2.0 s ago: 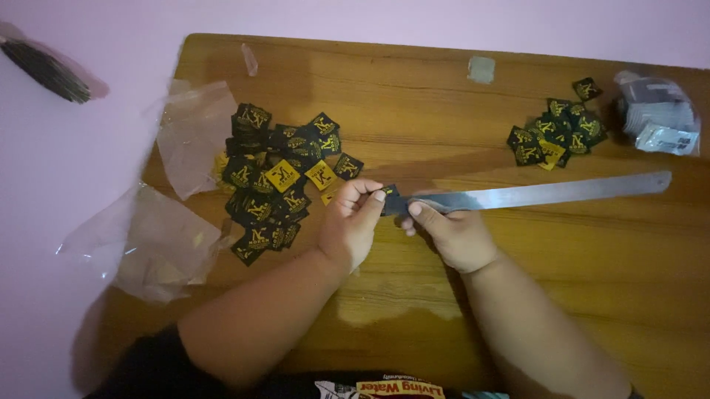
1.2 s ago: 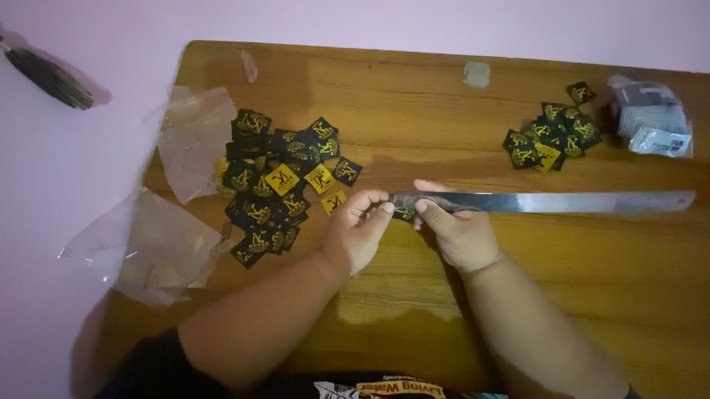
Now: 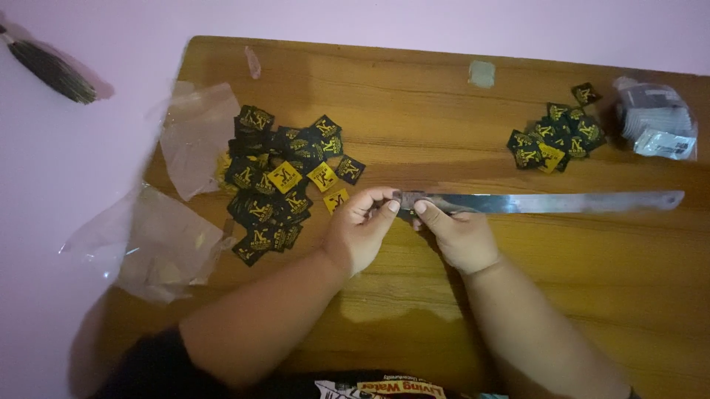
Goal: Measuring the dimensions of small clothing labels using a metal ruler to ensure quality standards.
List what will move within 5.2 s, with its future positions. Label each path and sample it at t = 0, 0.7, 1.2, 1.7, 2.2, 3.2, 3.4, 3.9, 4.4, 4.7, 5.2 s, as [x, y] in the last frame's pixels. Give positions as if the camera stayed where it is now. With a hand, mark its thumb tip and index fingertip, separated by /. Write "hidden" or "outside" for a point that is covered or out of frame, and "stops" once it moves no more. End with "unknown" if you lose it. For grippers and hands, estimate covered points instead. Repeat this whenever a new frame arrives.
metal ruler: [539, 203] [631, 217] [604, 225] [601, 230] [593, 232] [575, 235] [547, 239] [521, 216] [523, 211] [530, 208] [533, 205]
black and yellow clothing label: [407, 208] [510, 147] [534, 160] stops
black and yellow clothing label: hidden hidden hidden hidden hidden [358, 172] [378, 166] [395, 185] [401, 193] [401, 195] [405, 197]
left hand: [393, 204]/[397, 195] [414, 244]/[417, 236] [369, 203]/[362, 182] [338, 187]/[342, 183] [326, 194]/[327, 172] [365, 170]/[357, 172] [374, 168]/[367, 168] [391, 187]/[392, 183] [387, 194]/[393, 187] [395, 198]/[399, 186] [395, 194]/[400, 188]
right hand: [419, 215]/[416, 218] [538, 148]/[552, 135] [504, 169]/[515, 189] [485, 170]/[506, 193] [484, 172]/[506, 197] [458, 182]/[493, 195] [442, 182]/[463, 178] [409, 199]/[411, 210] [406, 185]/[412, 178] [409, 193]/[413, 194] [425, 194]/[425, 205]

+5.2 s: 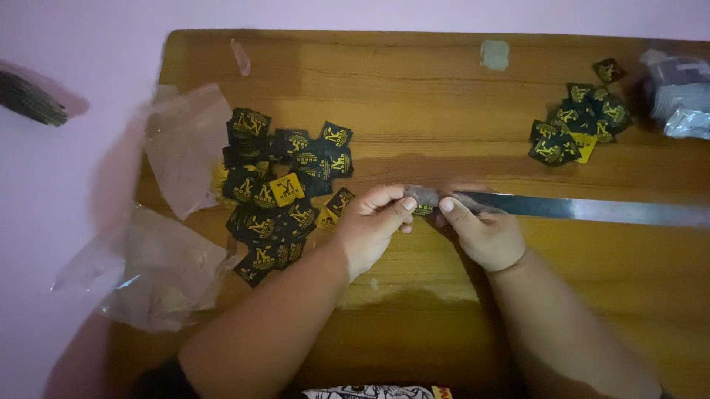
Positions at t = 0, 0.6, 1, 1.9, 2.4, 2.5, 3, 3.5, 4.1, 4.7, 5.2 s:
metal ruler: [568, 208] [565, 199] [568, 191] [552, 197] [564, 199] [565, 193] [576, 189] [580, 189] [566, 195] stops
left hand: [411, 202]/[415, 194] [409, 200]/[412, 192] [412, 205]/[417, 190] [417, 208]/[416, 195] [416, 207]/[417, 193] [417, 208]/[419, 193] [409, 203]/[412, 198] [417, 212]/[421, 211] [418, 207]/[420, 201] [415, 212]/[418, 203] [409, 206]/[408, 199]
right hand: [444, 200]/[443, 210] [435, 199]/[437, 205] [438, 205]/[436, 207] [440, 204]/[442, 188] [440, 207]/[437, 215] [436, 207]/[435, 211] [439, 204]/[431, 195] [444, 202]/[436, 187] [445, 204]/[444, 211] [442, 205]/[441, 210] [442, 210]/[442, 203]

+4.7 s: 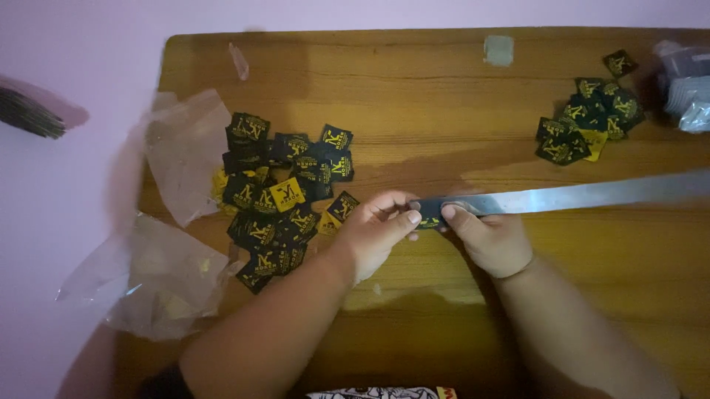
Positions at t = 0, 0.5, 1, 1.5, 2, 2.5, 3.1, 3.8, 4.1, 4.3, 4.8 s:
metal ruler: [568, 197] [568, 198] [569, 204] [567, 206] [541, 201] [533, 256] [517, 262] outside outside outside [551, 319]
black and yellow clothing label: [430, 216] [423, 212] [429, 212] [428, 211] [417, 206] [424, 198] [565, 168] stops
left hand: [416, 216]/[420, 207] [410, 211]/[409, 203] [418, 219]/[408, 209] [409, 211]/[410, 203] [411, 208]/[408, 202] [420, 214]/[423, 208] [427, 242]/[432, 239] [362, 235]/[356, 208] [345, 227]/[344, 227] [348, 208]/[345, 217] [385, 200]/[388, 188]
right hand: [444, 209]/[443, 214] [444, 214]/[444, 206] [448, 206]/[443, 207] [448, 205]/[443, 219] [469, 189]/[458, 208] [428, 218]/[434, 222] [465, 236]/[484, 198] outside outside outside [506, 310]/[493, 291]

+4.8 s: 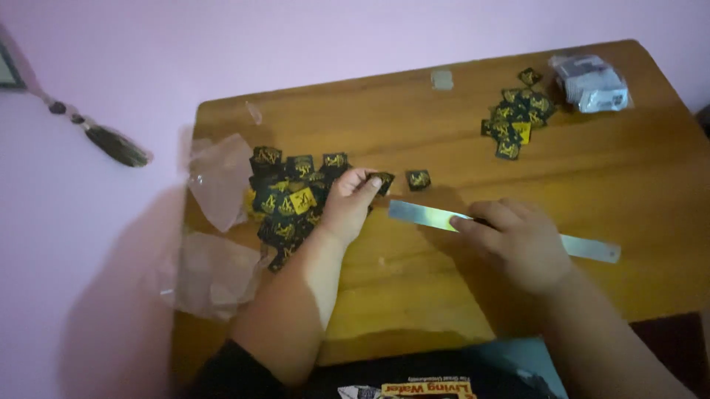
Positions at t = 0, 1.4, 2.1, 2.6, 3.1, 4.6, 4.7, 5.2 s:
metal ruler: [503, 232] [471, 150] [467, 149] [477, 146] [472, 145] [453, 145] [467, 139] [472, 145]
black and yellow clothing label: [380, 183] [388, 180] [387, 181] [390, 178] [391, 180] [387, 177] [387, 173] [395, 180]
right hand: [475, 237]/[462, 223] [399, 171]/[391, 174] [405, 172]/[392, 168] [407, 167]/[396, 183] [406, 167]/[404, 190] [402, 171]/[402, 179] [404, 170]/[407, 184] [402, 174]/[402, 179]

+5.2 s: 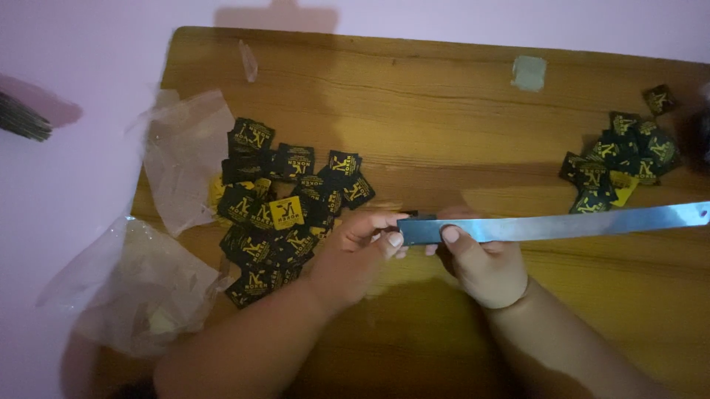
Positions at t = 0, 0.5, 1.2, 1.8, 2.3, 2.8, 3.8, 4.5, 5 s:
metal ruler: [557, 226] [559, 229] [554, 217] [560, 241] [558, 238] [555, 237] [566, 240] [564, 240] [560, 233]
black and yellow clothing label: [418, 231] [417, 241] [417, 251] [415, 235] [412, 241] [414, 242] stops
left hand: [394, 237]/[403, 220] [396, 241]/[404, 228] [393, 247]/[402, 237] [396, 237]/[392, 231] [393, 234]/[397, 226] [394, 237]/[395, 227] [399, 237]/[408, 235] [395, 241]/[399, 233] [393, 246]/[405, 230]
right hand: [432, 228]/[429, 231] [441, 231]/[434, 236] [436, 244]/[431, 245] [438, 235]/[429, 247] [437, 237]/[428, 245] [442, 235]/[436, 246] [433, 234]/[424, 230] [445, 238]/[440, 227] [435, 239]/[426, 230]

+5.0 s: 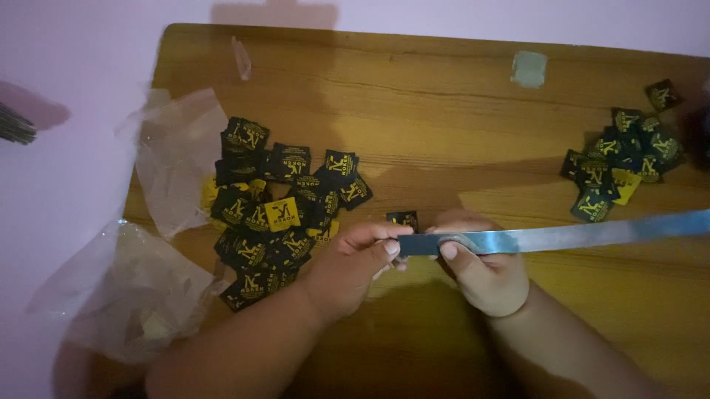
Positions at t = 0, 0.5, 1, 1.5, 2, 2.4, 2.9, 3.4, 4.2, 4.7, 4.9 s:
metal ruler: [564, 236] [561, 237] [564, 237] [566, 236] [567, 237] [567, 237] [566, 238] [561, 238] [571, 233] [581, 238] [655, 237]
black and yellow clothing label: [418, 246] [417, 245] [418, 246] [420, 247] [418, 248] [418, 248] [419, 250] [414, 250] [423, 245] [418, 248] [453, 213]
left hand: [392, 249]/[404, 232] [393, 246]/[399, 233] [394, 245]/[399, 233] [396, 244]/[398, 232] [395, 244]/[399, 233] [394, 245]/[398, 233] [395, 247]/[399, 234] [395, 246]/[407, 233] [402, 254]/[405, 251] [404, 254]/[408, 244] [429, 294]/[435, 268]
right hand: [435, 242]/[426, 233] [441, 243]/[430, 233] [445, 241]/[429, 230] [451, 239]/[435, 235] [447, 237]/[430, 241] [443, 238]/[432, 245] [445, 240]/[432, 245] [438, 245]/[429, 248] [446, 239]/[437, 237] [445, 235]/[439, 215] [496, 203]/[493, 181]

